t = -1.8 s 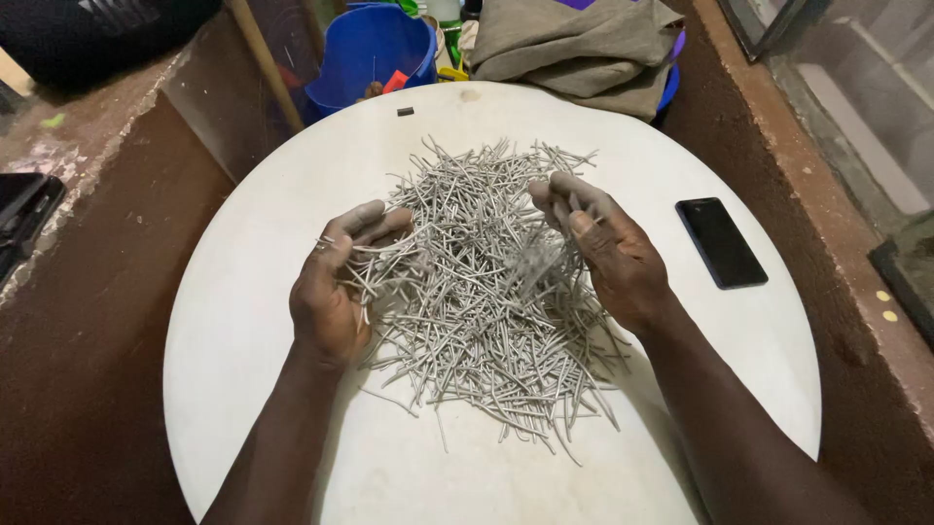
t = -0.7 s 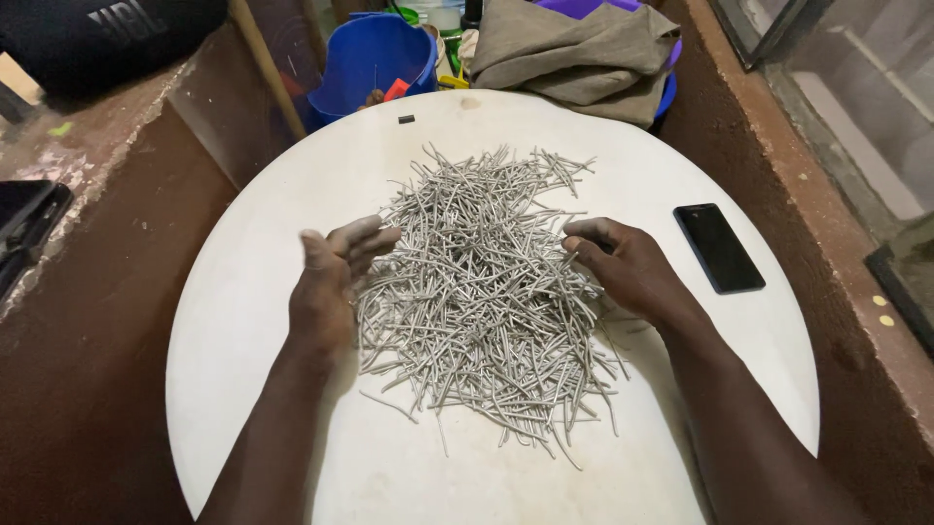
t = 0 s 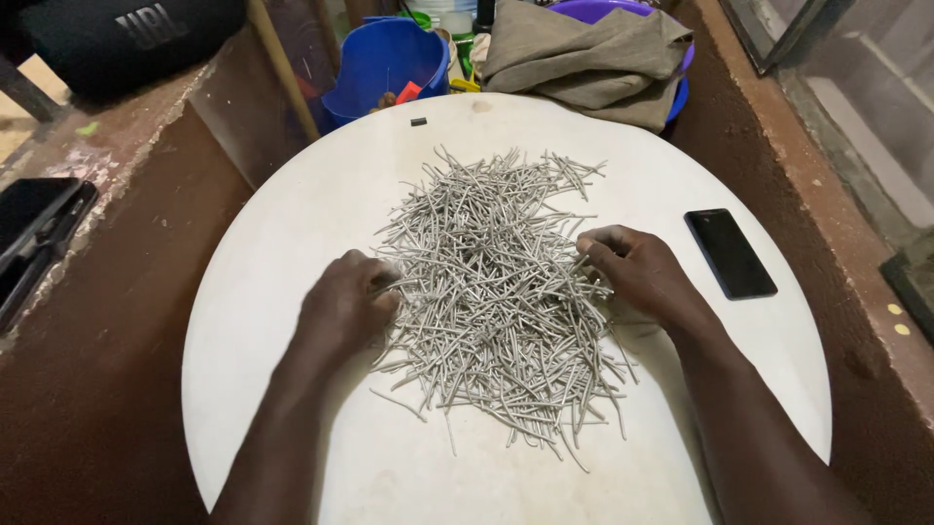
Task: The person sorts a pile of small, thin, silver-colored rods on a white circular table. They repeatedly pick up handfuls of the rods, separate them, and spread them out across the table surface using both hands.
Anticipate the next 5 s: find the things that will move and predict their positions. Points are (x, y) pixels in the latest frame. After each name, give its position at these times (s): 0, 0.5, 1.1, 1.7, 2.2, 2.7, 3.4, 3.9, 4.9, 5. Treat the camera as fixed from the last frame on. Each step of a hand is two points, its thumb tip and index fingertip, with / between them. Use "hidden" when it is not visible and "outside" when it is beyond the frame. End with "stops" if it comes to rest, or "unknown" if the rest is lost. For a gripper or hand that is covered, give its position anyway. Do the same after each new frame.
pile of thin silver rods: (493, 299) (493, 299) (493, 299) (498, 299) (500, 300) (496, 300) (496, 302) (496, 287) (501, 292) (502, 278)
left hand: (401, 309)/(400, 285) (384, 267)/(402, 252) (378, 281)/(397, 242) (428, 285)/(414, 252) (425, 276)/(419, 256) (421, 269)/(419, 251) (422, 265)/(422, 252) (492, 311)/(479, 314) (416, 262)/(434, 285) (383, 249)/(408, 259)
right hand: (580, 244)/(581, 242) (574, 250)/(574, 245) (574, 250)/(575, 246) (570, 241)/(560, 260) (494, 181)/(497, 183) (471, 185)/(473, 171) (537, 221)/(523, 215) (516, 301)/(503, 296) (568, 236)/(563, 231) (588, 226)/(585, 223)

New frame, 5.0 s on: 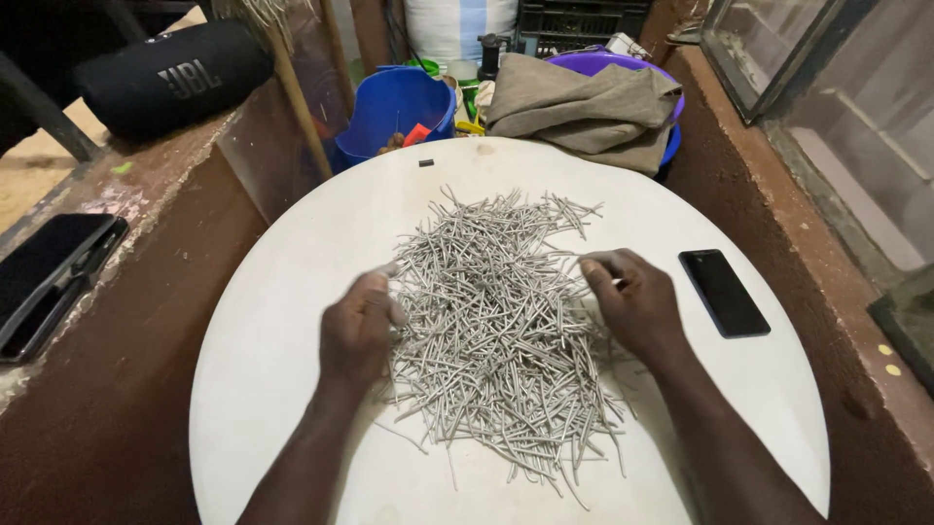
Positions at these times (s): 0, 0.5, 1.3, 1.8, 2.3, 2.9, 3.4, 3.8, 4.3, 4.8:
left hand: (389, 283)/(413, 292) (443, 332)/(437, 320) (479, 329)/(465, 338) (467, 316)/(473, 329) (467, 338)/(481, 323) (465, 324)/(477, 325) (466, 323)/(477, 328) (492, 360)/(493, 369) (486, 374)/(482, 391) (495, 414)/(504, 435)
right hand: (585, 264)/(582, 260) (585, 267)/(585, 272) (497, 324)/(496, 316) (496, 330)/(483, 337) (486, 344)/(473, 338) (483, 342)/(466, 329) (484, 338)/(471, 315) (522, 361)/(506, 349) (524, 366)/(516, 372) (532, 418)/(521, 446)

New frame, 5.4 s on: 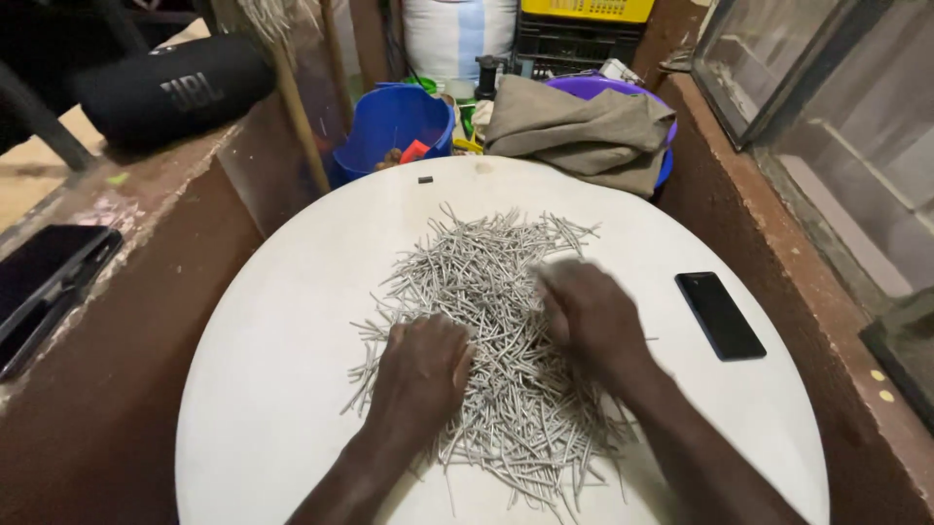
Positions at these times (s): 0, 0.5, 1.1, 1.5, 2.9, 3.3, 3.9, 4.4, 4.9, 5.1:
left hand: (472, 348)/(461, 356) (479, 355)/(475, 354) (485, 344)/(496, 327) (482, 351)/(484, 349) (480, 383)/(484, 400) (488, 370)/(482, 381) (476, 399)/(490, 400) (457, 340)/(458, 305) (523, 432)/(518, 357) (514, 395)/(510, 373)
right hand: (539, 287)/(532, 269) (558, 264)/(568, 275) (527, 339)/(521, 332) (512, 351)/(507, 355) (521, 380)/(556, 396) (509, 372)/(514, 402) (525, 403)/(543, 413) (548, 331)/(525, 317) (541, 356)/(549, 313) (535, 373)/(534, 321)

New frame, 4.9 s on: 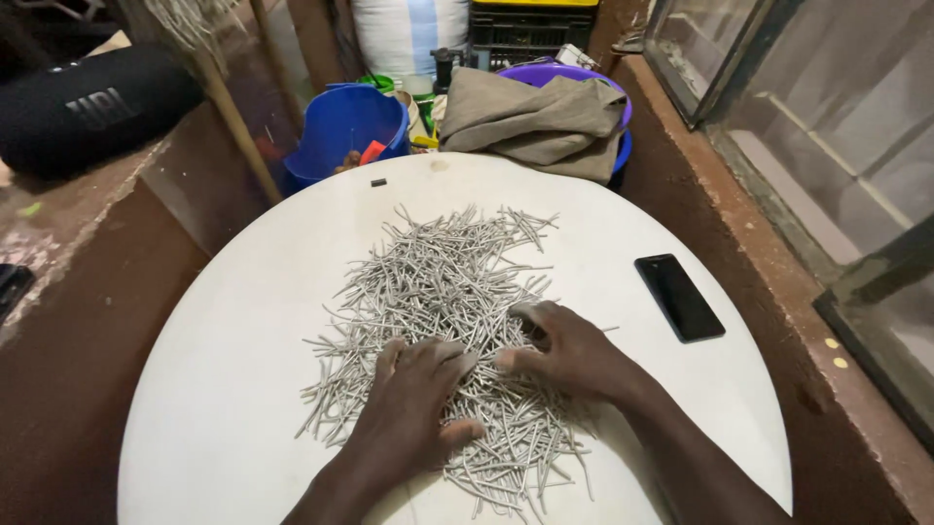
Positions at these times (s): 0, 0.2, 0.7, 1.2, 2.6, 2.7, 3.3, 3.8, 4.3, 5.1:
left hand: (487, 435)/(477, 358) (474, 399)/(467, 376) (446, 362)/(442, 354) (396, 341)/(411, 312) (371, 329)/(368, 286) (366, 325)/(346, 280) (380, 315)/(311, 271) (383, 315)/(306, 269) (464, 366)/(400, 278) (423, 333)/(414, 327)
right hand: (496, 357)/(507, 310) (495, 374)/(493, 320) (519, 314)/(513, 298) (536, 305)/(526, 284) (520, 315)/(509, 272) (523, 310)/(516, 266) (521, 313)/(549, 234) (507, 323)/(538, 242) (526, 302)/(557, 237) (517, 311)/(518, 284)

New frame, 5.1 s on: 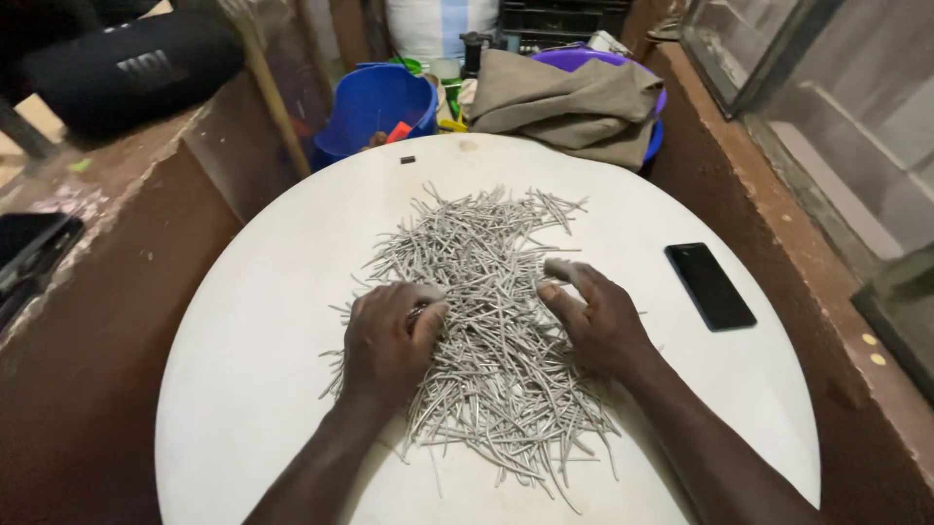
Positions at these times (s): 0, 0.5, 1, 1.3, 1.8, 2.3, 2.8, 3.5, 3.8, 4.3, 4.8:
pile of thin silver rods: (482, 328) (474, 334) (468, 327) (462, 324) (469, 332) (478, 333) (479, 332) (476, 332) (473, 334) (473, 335) (479, 327)
left hand: (448, 307)/(439, 300) (409, 292)/(406, 282) (395, 294)/(392, 313) (369, 279)/(374, 303) (387, 291)/(380, 261) (446, 361)/(418, 301) (440, 308)/(417, 303) (392, 284)/(409, 299) (377, 280)/(395, 289) (416, 295)/(439, 302) (474, 320)/(466, 277)
right hand: (542, 291)/(544, 265) (508, 328)/(508, 307) (513, 319)/(508, 311) (517, 309)/(512, 303) (515, 310)/(534, 296) (500, 329)/(504, 298) (542, 299)/(533, 266) (533, 300)/(522, 285) (534, 299)/(525, 288) (503, 312)/(507, 265) (515, 320)/(511, 328)

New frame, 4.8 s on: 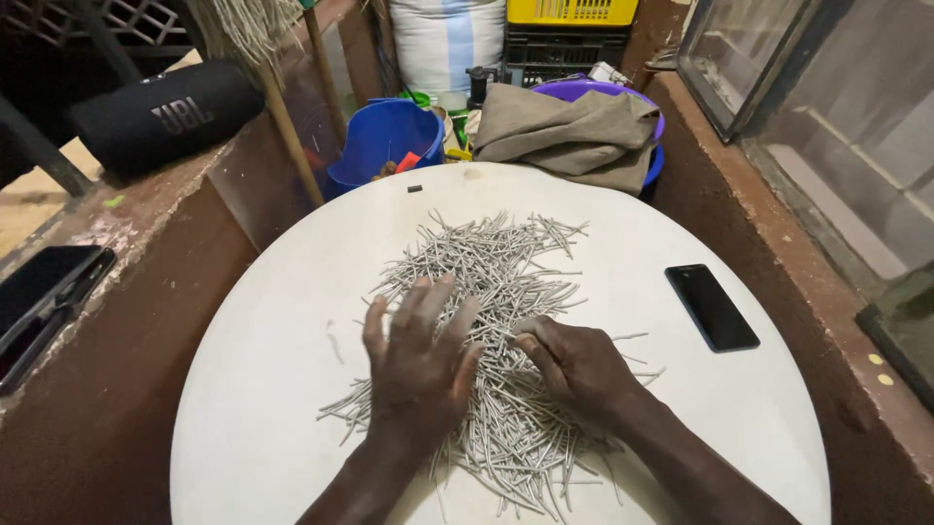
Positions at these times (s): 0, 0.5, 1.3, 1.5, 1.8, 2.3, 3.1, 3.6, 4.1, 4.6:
pile of thin silver rods: (485, 350) (485, 346) (476, 343) (476, 341) (478, 353) (472, 357) (465, 357) (477, 352) stops
left hand: (479, 343)/(471, 302) (481, 353)/(487, 346) (481, 368)/(500, 363) (486, 373)/(501, 355) (458, 327)/(440, 289) (357, 295)/(371, 316) (375, 307)/(371, 310) (466, 362)/(464, 350) (469, 353)/(468, 347) (469, 370)/(477, 395)
right hand: (520, 342)/(517, 350) (515, 348)/(515, 376) (507, 354)/(537, 387) (510, 357)/(538, 385) (508, 349)/(503, 335) (533, 318)/(529, 321) (475, 384)/(464, 364) (503, 363)/(499, 355) (502, 357)/(487, 373) (534, 380)/(511, 359)

